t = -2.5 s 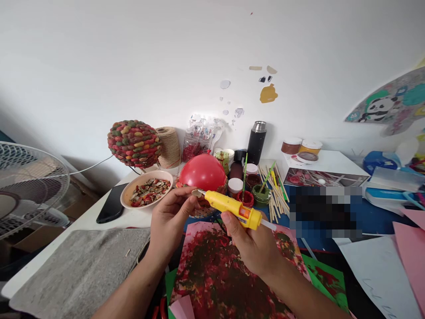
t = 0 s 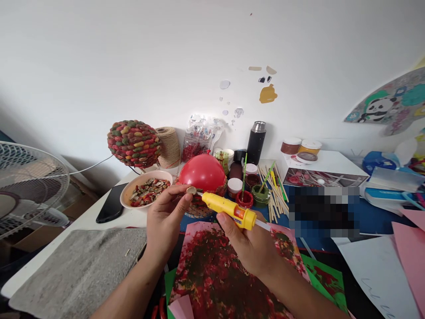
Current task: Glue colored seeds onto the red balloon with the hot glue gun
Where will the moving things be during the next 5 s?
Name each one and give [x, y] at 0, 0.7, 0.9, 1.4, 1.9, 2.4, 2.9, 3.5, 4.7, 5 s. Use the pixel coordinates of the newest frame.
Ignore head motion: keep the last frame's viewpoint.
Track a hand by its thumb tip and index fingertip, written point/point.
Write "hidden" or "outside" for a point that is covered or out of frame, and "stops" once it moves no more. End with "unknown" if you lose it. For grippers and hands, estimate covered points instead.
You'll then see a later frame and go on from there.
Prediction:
yellow hot glue gun: [230, 209] [230, 208] [230, 208] [231, 209] [230, 209] [228, 210] [249, 192] [249, 192] [238, 198] [236, 198]
painted seed shell: [191, 191] [192, 191] [192, 192] [193, 192] [192, 191] [191, 191] [155, 184] hidden hidden hidden
left hand: [192, 193]/[189, 188] [192, 194]/[189, 189] [192, 195]/[189, 189] [193, 194]/[191, 189] [192, 194]/[189, 189] [190, 194]/[187, 189] [155, 182]/[152, 180] [207, 190]/[208, 187] [203, 186]/[201, 185] [203, 187]/[201, 187]
right hand: [219, 210]/[223, 232] [219, 210]/[223, 233] [220, 210]/[224, 232] [220, 210]/[227, 233] [220, 211]/[225, 233] [218, 211]/[217, 228] [242, 193]/[240, 222] [240, 194]/[236, 214] [230, 202]/[227, 220] [229, 203]/[227, 222]

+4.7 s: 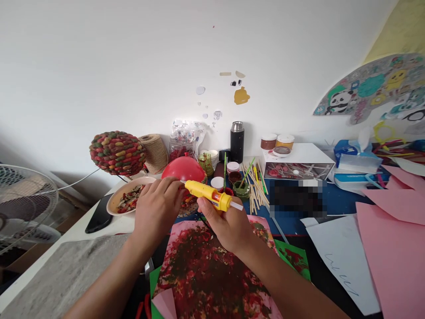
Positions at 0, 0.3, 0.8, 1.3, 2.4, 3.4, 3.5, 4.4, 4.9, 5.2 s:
left hand: [182, 187]/[182, 186] [182, 188]/[181, 188] [181, 187]/[181, 188] [180, 187]/[182, 190] [142, 194]/[144, 198] [200, 211]/[196, 214] [206, 206]/[202, 209] [194, 205]/[198, 206] [194, 204]/[197, 203] [191, 204]/[195, 204]
right hand: [199, 198]/[201, 215] [198, 199]/[200, 217] [198, 201]/[201, 217] [196, 201]/[201, 220] [194, 206]/[199, 222] [198, 199]/[199, 210] [201, 194]/[202, 201] [199, 202]/[198, 204] [202, 197]/[204, 204] [203, 194]/[205, 203]

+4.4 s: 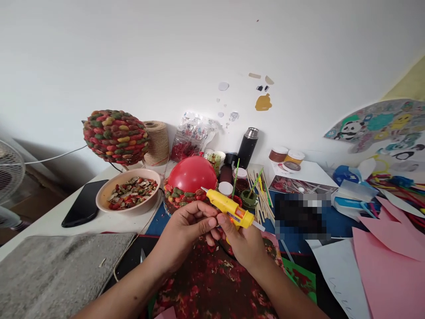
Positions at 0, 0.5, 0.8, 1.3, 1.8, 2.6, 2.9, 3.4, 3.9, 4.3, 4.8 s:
yellow hot glue gun: [230, 207] [234, 204] [236, 202] [235, 204] [245, 198] [248, 199] [248, 199] [256, 195] [250, 203] [238, 208] [234, 213]
painted seed shell: hidden hidden [212, 216] [209, 210] [228, 232] [225, 228] [226, 231] [209, 215] [192, 200] [194, 199] [192, 197]
left hand: [221, 219]/[217, 218] [218, 217]/[215, 213] [213, 217]/[212, 214] [210, 209]/[209, 205] [228, 239]/[229, 233] [226, 233]/[222, 225] [226, 233]/[223, 225] [240, 261]/[241, 256] [195, 202]/[188, 193] stops
right hand: [217, 213]/[212, 213] [223, 208]/[218, 214] [225, 205]/[220, 213] [224, 205]/[220, 217] [245, 199]/[217, 205] [253, 200]/[219, 205] [253, 202]/[221, 204] [263, 193]/[228, 197] [254, 205]/[224, 221] [236, 215]/[218, 227] [231, 220]/[219, 237]

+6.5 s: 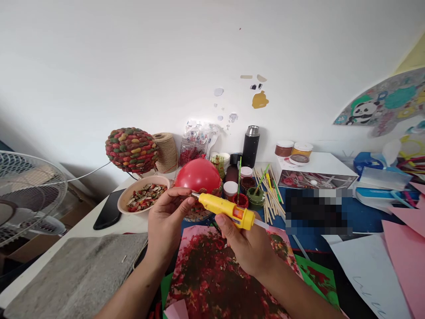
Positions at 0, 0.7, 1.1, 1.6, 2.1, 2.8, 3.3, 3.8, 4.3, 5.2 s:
right hand: [215, 212]/[224, 238] [215, 210]/[226, 236] [217, 208]/[224, 236] [221, 207]/[217, 222] [218, 210]/[224, 235] [218, 209]/[223, 234] [218, 210]/[216, 228] [218, 210]/[217, 229] [217, 211]/[220, 233] [217, 210]/[219, 232]

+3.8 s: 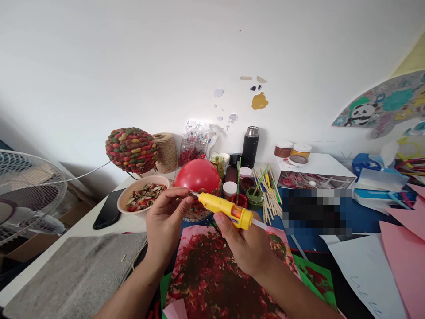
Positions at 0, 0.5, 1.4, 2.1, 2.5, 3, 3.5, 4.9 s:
yellow hot glue gun: [226, 208] [226, 208] [225, 209] [223, 209] [223, 210] [222, 211] [225, 206] [249, 188]
painted seed shell: [191, 193] [190, 194] [188, 193] [188, 193] [187, 192] [187, 192] [179, 189] hidden
left hand: [193, 196]/[188, 192] [190, 195]/[186, 192] [188, 195]/[183, 191] [188, 195]/[182, 190] [188, 195]/[181, 191] [187, 194]/[181, 191] [179, 189]/[172, 187] [214, 190]/[216, 193]
right hand: [217, 210]/[215, 228] [216, 210]/[219, 232] [215, 210]/[218, 232] [214, 210]/[216, 230] [213, 212]/[214, 230] [212, 213]/[212, 229] [216, 209]/[220, 231] [242, 189]/[235, 208]

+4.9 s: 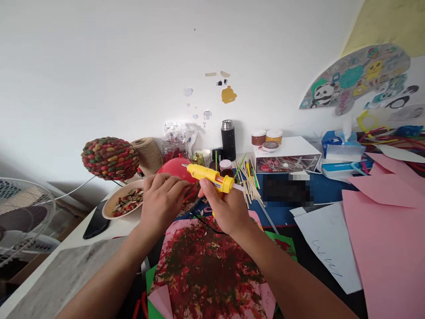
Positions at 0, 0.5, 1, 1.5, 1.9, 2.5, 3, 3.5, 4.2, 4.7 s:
yellow hot glue gun: [211, 177] [205, 181] [203, 183] [201, 185] [201, 185] [206, 181] [212, 179] [202, 189] [201, 202] [191, 205]
left hand: [188, 185]/[191, 187] [187, 184]/[189, 187] [184, 184]/[185, 186] [183, 182]/[182, 189] [185, 184]/[184, 188] [166, 189]/[164, 180] [170, 196]/[161, 175] [111, 183]/[110, 175] [134, 197]/[140, 200] [135, 192]/[138, 194]
right hand: [201, 179]/[201, 197] [196, 183]/[197, 201] [194, 186]/[195, 202] [192, 189]/[198, 206] [192, 189]/[197, 206] [196, 186]/[197, 202] [202, 181]/[200, 197] [190, 193]/[194, 207] [188, 208]/[193, 219] [176, 210]/[187, 224]

